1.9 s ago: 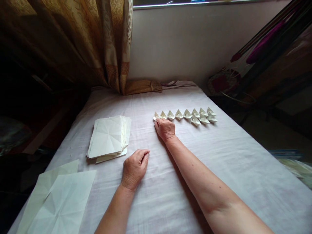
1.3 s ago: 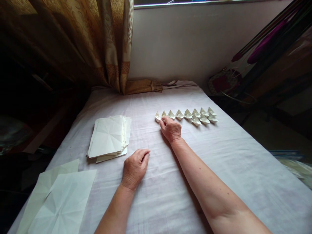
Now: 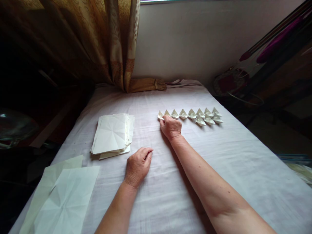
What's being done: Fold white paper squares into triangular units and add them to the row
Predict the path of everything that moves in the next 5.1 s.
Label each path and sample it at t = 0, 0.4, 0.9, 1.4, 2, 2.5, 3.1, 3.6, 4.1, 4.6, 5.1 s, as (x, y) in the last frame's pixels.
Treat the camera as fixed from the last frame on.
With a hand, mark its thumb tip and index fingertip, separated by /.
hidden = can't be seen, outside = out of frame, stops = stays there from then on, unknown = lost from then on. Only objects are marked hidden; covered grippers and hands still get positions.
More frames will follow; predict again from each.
white paper square: (111, 133) (111, 133) (111, 133) (111, 133) (111, 133) (111, 133) (114, 135) (140, 141) (154, 154) (169, 170) (167, 171)
left hand: (149, 153)/(153, 151) (149, 153)/(153, 151) (150, 153)/(153, 151) (150, 153)/(153, 151) (150, 153)/(153, 151) (139, 155)/(141, 146) (123, 153)/(125, 147) (133, 161)/(140, 157) (153, 177)/(160, 169) (155, 186)/(157, 185) (160, 178)/(162, 164)
right hand: (163, 120)/(164, 120) (169, 120)/(169, 118) (170, 119)/(170, 120) (170, 120)/(170, 119) (169, 143)/(167, 142) (171, 155)/(168, 153) (171, 155)/(168, 153) (169, 158)/(165, 149) (168, 171)/(163, 171) (185, 177)/(190, 188) (178, 167)/(181, 175)

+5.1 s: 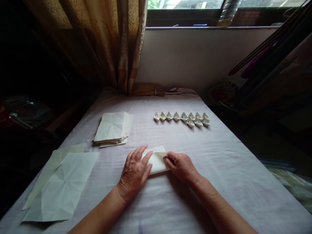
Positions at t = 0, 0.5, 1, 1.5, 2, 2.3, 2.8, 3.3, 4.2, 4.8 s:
left hand: (149, 164)/(152, 153) (161, 179)/(161, 161) stops
right hand: (166, 157)/(168, 165) (164, 153)/(166, 159) (163, 151)/(166, 157) (163, 151)/(166, 157) (163, 150)/(166, 157) (164, 150)/(164, 153) (165, 149)/(164, 147) (164, 149)/(165, 146) (163, 148)/(166, 150) (163, 160)/(165, 156)

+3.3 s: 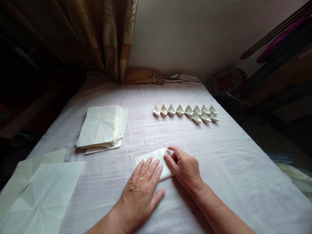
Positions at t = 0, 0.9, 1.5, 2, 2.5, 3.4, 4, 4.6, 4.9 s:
left hand: (163, 190)/(163, 168) (163, 190)/(164, 168) (164, 190)/(163, 168) (163, 189)/(163, 168) (161, 189)/(164, 174) (148, 200)/(154, 185) (138, 211)/(145, 193) (158, 186)/(156, 182) (153, 177)/(154, 183)
right hand: (168, 153)/(167, 149) (167, 152)/(169, 153) (167, 167)/(169, 162) (178, 169)/(177, 163) (177, 187)/(167, 174) (179, 187)/(169, 176) (179, 186)/(169, 176) (176, 179)/(169, 171) (177, 178)/(168, 170)

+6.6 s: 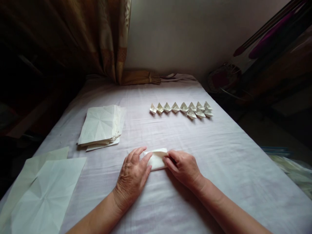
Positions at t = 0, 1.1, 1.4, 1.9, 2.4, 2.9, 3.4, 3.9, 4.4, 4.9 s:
left hand: (149, 165)/(153, 154) (164, 183)/(162, 162) (163, 183)/(162, 162) (162, 182)/(164, 165) (162, 181)/(164, 165) (163, 182)/(166, 166) (163, 184)/(165, 167) (147, 188)/(151, 172) (149, 179)/(150, 166) (145, 173)/(148, 165)
right hand: (166, 156)/(169, 162) (164, 154)/(167, 161) (164, 153)/(165, 147) (165, 154)/(166, 152) (167, 163)/(167, 161) (173, 159)/(171, 158) (166, 162)/(159, 156) (166, 162)/(158, 156) (166, 162)/(157, 157) (162, 168)/(154, 161)

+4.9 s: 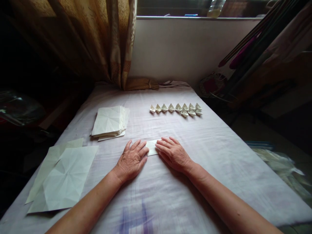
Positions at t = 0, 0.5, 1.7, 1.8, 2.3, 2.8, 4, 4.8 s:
white paper square: (153, 148) (155, 147) (156, 147) (156, 147) (156, 150) (155, 152) (161, 158) (159, 156)
left hand: (146, 157)/(149, 152) (145, 156)/(149, 152) (149, 151)/(149, 146) (149, 149)/(148, 144) (147, 149)/(145, 152) (150, 159)/(151, 151) (156, 157)/(155, 157) (162, 166)/(165, 161)
right hand: (160, 153)/(154, 148) (168, 160)/(161, 155) (167, 156)/(163, 154) (167, 156)/(162, 153) (160, 161)/(157, 159) (158, 162)/(157, 158) (167, 162)/(167, 163) (166, 157)/(167, 162)

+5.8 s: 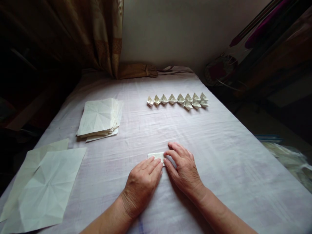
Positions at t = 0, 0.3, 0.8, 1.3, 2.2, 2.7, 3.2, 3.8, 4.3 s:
left hand: (159, 172)/(164, 165) (159, 172)/(163, 164) (158, 171)/(162, 165) (158, 173)/(164, 166) (157, 185)/(161, 168) (152, 175)/(153, 170) (153, 167)/(157, 168) (149, 171)/(158, 169) (149, 169)/(158, 164)
right hand: (167, 159)/(164, 156) (167, 159)/(164, 156) (166, 161)/(164, 156) (172, 162)/(166, 156) (167, 162)/(161, 156) (171, 162)/(164, 154) (175, 166)/(168, 162) (170, 170)/(165, 168) (167, 167)/(164, 168)

